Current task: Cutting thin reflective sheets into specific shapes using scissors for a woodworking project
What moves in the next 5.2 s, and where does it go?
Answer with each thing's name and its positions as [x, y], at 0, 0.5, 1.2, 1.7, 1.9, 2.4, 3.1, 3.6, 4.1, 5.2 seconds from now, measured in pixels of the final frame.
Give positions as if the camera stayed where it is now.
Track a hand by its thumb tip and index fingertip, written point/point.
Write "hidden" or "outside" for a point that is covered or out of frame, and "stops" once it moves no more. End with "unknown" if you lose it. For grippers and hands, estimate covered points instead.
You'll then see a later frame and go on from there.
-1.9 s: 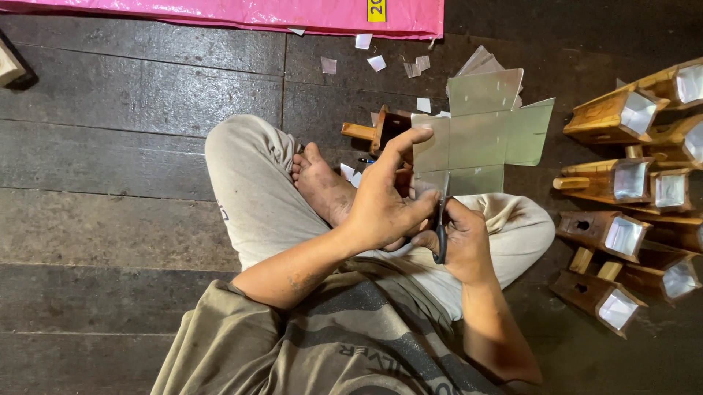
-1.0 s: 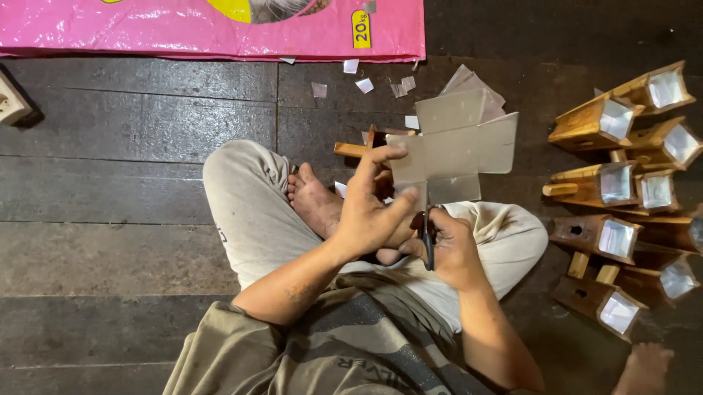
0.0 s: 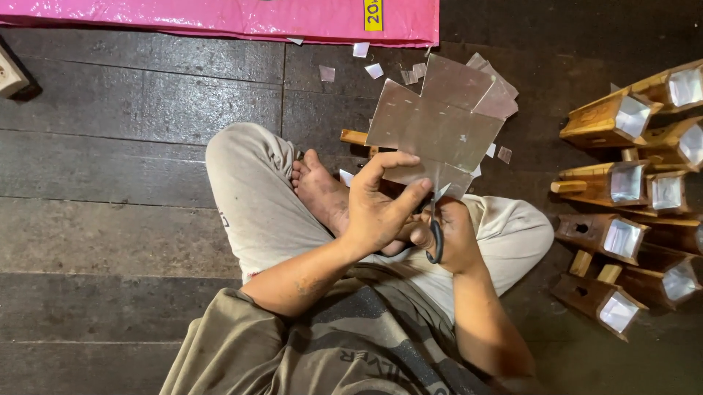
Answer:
cross-shaped reflective metal sheet: [439, 129] [439, 133] [443, 133] [445, 135] [447, 136] [444, 137] [446, 139] [440, 144] [450, 156] [430, 196]
black-handled scissors: [435, 218] [440, 221] [438, 221] [440, 224] [440, 225] [435, 222] [436, 224] [500, 213] [493, 190] [476, 226]
left hand: [425, 180]/[415, 156] [426, 181]/[414, 160] [431, 185]/[417, 164] [430, 187]/[418, 167] [432, 187]/[418, 166] [430, 188]/[415, 166] [424, 189]/[405, 164] [426, 197]/[411, 172] [430, 206]/[414, 182] [386, 190]/[384, 166]
right hand: [406, 229]/[405, 210] [401, 233]/[424, 235] [403, 236]/[410, 222] [408, 232]/[412, 214] [407, 234]/[410, 215] [402, 235]/[412, 221] [396, 233]/[412, 222] [442, 193]/[507, 183] [477, 185]/[482, 181] [446, 222]/[472, 201]

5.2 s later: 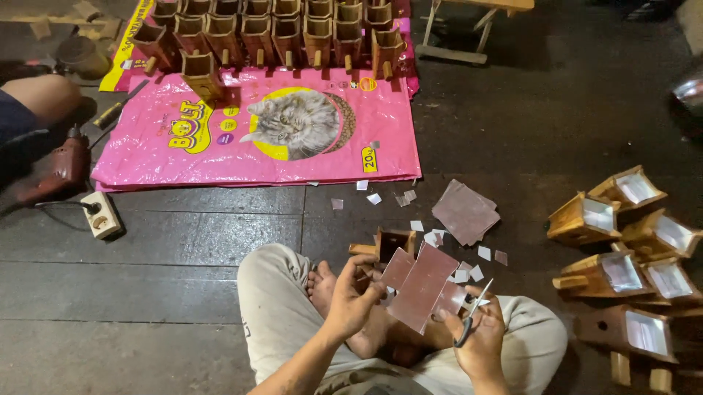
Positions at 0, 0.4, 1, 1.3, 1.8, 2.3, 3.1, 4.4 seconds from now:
cross-shaped reflective metal sheet: [422, 287] [420, 284] [422, 292] [428, 291] [424, 296] [422, 295] [408, 294] [404, 285]
black-handled scissors: [471, 315] [472, 308] [479, 306] [484, 307] [486, 310] [486, 315] [466, 310] [460, 306]
left hand: [382, 283]/[378, 263] [381, 281]/[376, 268] [383, 305]/[384, 247] [390, 300]/[394, 250] [384, 304]/[386, 254] [382, 304]/[386, 251] [373, 270]/[370, 251] [372, 264]/[356, 250]
right hand: [443, 314]/[463, 292] [443, 307]/[464, 287] [451, 307]/[468, 285] [456, 308]/[475, 285] [458, 322]/[470, 283] [457, 328]/[471, 286] [439, 325]/[452, 294] [440, 310]/[451, 285]

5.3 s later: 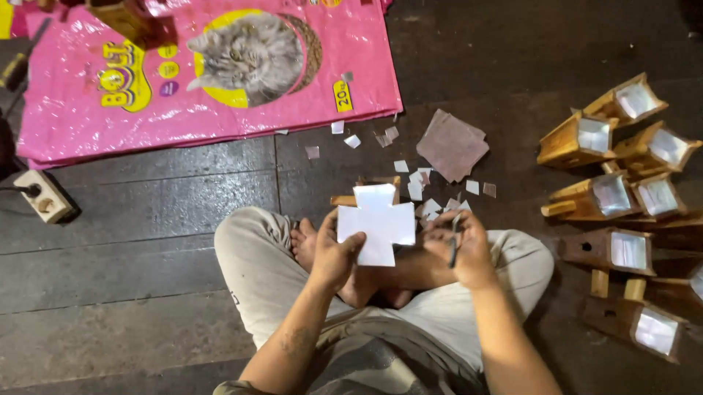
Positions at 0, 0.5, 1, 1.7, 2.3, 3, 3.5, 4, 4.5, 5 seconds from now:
cross-shaped reflective metal sheet: [376, 224] [321, 214] [312, 212] [293, 217] [288, 223] [300, 227] [343, 214] [356, 229] [369, 243] [373, 247]
black-handled scissors: [454, 240] [434, 196] [427, 203] [428, 205] [407, 206] stops
small dark forming block: hidden hidden hidden hidden [364, 240] [394, 239] [409, 237] [357, 237] [370, 249] [375, 252]
left hand: [365, 236]/[348, 212] [313, 228]/[289, 208] [302, 225]/[279, 208] [287, 235]/[260, 218] [285, 243]/[254, 226] [295, 247]/[268, 225] [331, 241]/[313, 217] [354, 246]/[329, 224] [364, 255]/[346, 226] [363, 253]/[350, 224]
right hand: [425, 244]/[443, 215] [440, 211]/[442, 179] [434, 215]/[440, 213] [437, 216]/[442, 217] [374, 248]/[361, 228] [391, 246]/[401, 240] [406, 248]/[410, 217] [369, 245]/[388, 218] [379, 252]/[397, 206] [386, 253]/[401, 223]

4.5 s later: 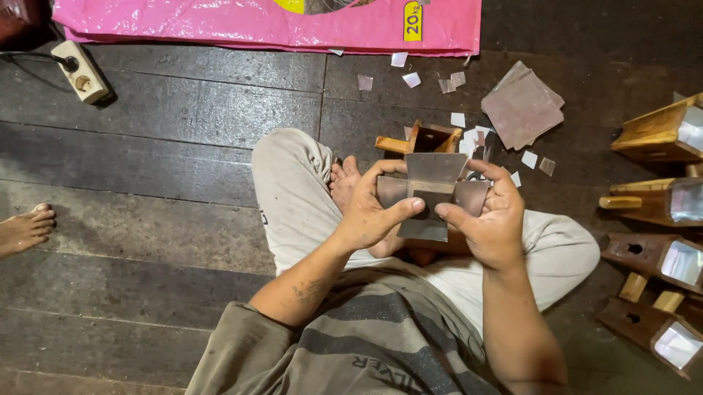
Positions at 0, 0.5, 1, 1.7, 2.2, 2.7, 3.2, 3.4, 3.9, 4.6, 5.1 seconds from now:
cross-shaped reflective metal sheet: [431, 194] [436, 200] [438, 204] [440, 207] [442, 210] [443, 212] [442, 219] [442, 225] [429, 221] [458, 203] [454, 207]
small dark forming block: [431, 201] [436, 205] [437, 208] [439, 211] [441, 214] [442, 217] [444, 215] [436, 209] [419, 199] [459, 205] [456, 207]
left hand: [426, 207]/[413, 170] [429, 205]/[421, 169] [428, 209]/[420, 172] [430, 215]/[422, 180] [434, 222]/[426, 188] [433, 226]/[427, 194] [438, 225]/[438, 199] [439, 226]/[440, 207] [434, 222]/[446, 193] [454, 214]/[451, 189] [450, 213]/[449, 187]
right hand: [438, 206]/[470, 161] [444, 209]/[468, 180] [440, 213]/[467, 182] [444, 213]/[473, 186] [438, 221]/[470, 192] [448, 219]/[478, 190] [447, 226]/[472, 205] [451, 224]/[471, 213] [440, 227]/[451, 207] [467, 214]/[494, 174] [464, 207]/[485, 183]

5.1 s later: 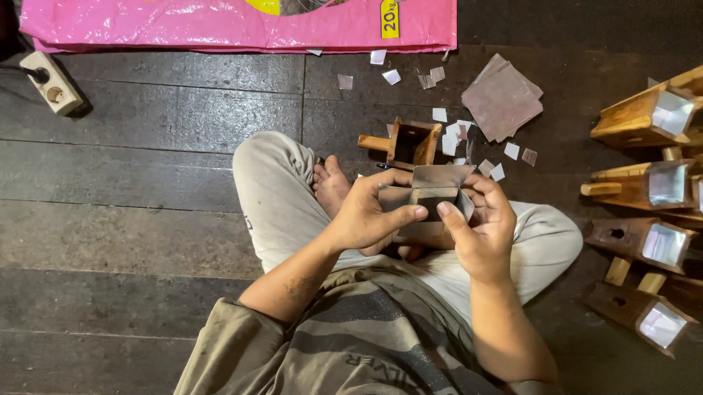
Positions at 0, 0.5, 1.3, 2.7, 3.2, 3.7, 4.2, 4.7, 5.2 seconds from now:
cross-shaped reflective metal sheet: [432, 203] [430, 206] [431, 192] [427, 206] [434, 209] [432, 211] [432, 214] [431, 219] [429, 189]
small dark forming block: [434, 203] [431, 206] [438, 195] [430, 204] [436, 207] [434, 209] [432, 210] [433, 211] [434, 187]
left hand: [427, 210]/[425, 184] [426, 212]/[426, 180] [422, 208]/[401, 145] [427, 212]/[421, 184] [430, 212]/[426, 185] [433, 216]/[430, 188] [432, 218]/[430, 190] [427, 214]/[427, 193] [436, 189]/[425, 137]
right hand: [442, 203]/[462, 178] [437, 206]/[456, 186] [448, 194]/[465, 190] [433, 212]/[452, 194] [434, 217]/[456, 198] [435, 212]/[459, 193] [433, 214]/[456, 188] [436, 211]/[454, 196] [445, 191]/[463, 188]

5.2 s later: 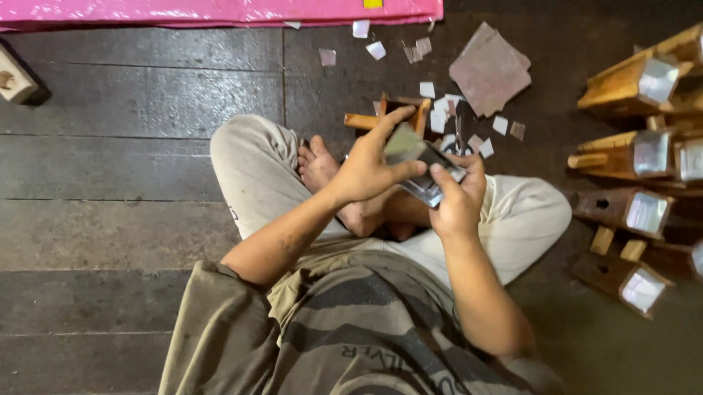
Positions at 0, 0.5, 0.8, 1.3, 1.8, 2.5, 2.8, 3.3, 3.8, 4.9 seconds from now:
cross-shaped reflective metal sheet: [421, 167] [421, 168] [430, 172] [433, 175] [431, 180] [423, 184] [411, 175] [388, 159] [373, 162] [400, 182]
small dark forming block: [425, 165] [420, 166] [429, 166] [433, 170] [431, 174] [422, 191] [418, 188] [412, 182] [473, 148] hidden
left hand: [428, 166]/[415, 112] [413, 173]/[398, 104] [426, 175]/[417, 122] [424, 174]/[426, 143] [424, 176]/[426, 150] [410, 182]/[425, 161] [404, 187]/[419, 180] [413, 186]/[387, 133] [353, 142]/[375, 129] [390, 186]/[399, 164]
right hand: [436, 169]/[455, 164] [425, 172]/[455, 147] [434, 169]/[456, 151] [437, 171]/[461, 154] [434, 177]/[463, 154] [426, 182]/[441, 161] [444, 169]/[417, 137] [416, 170]/[411, 156] [453, 150]/[473, 135] [406, 179]/[412, 187]

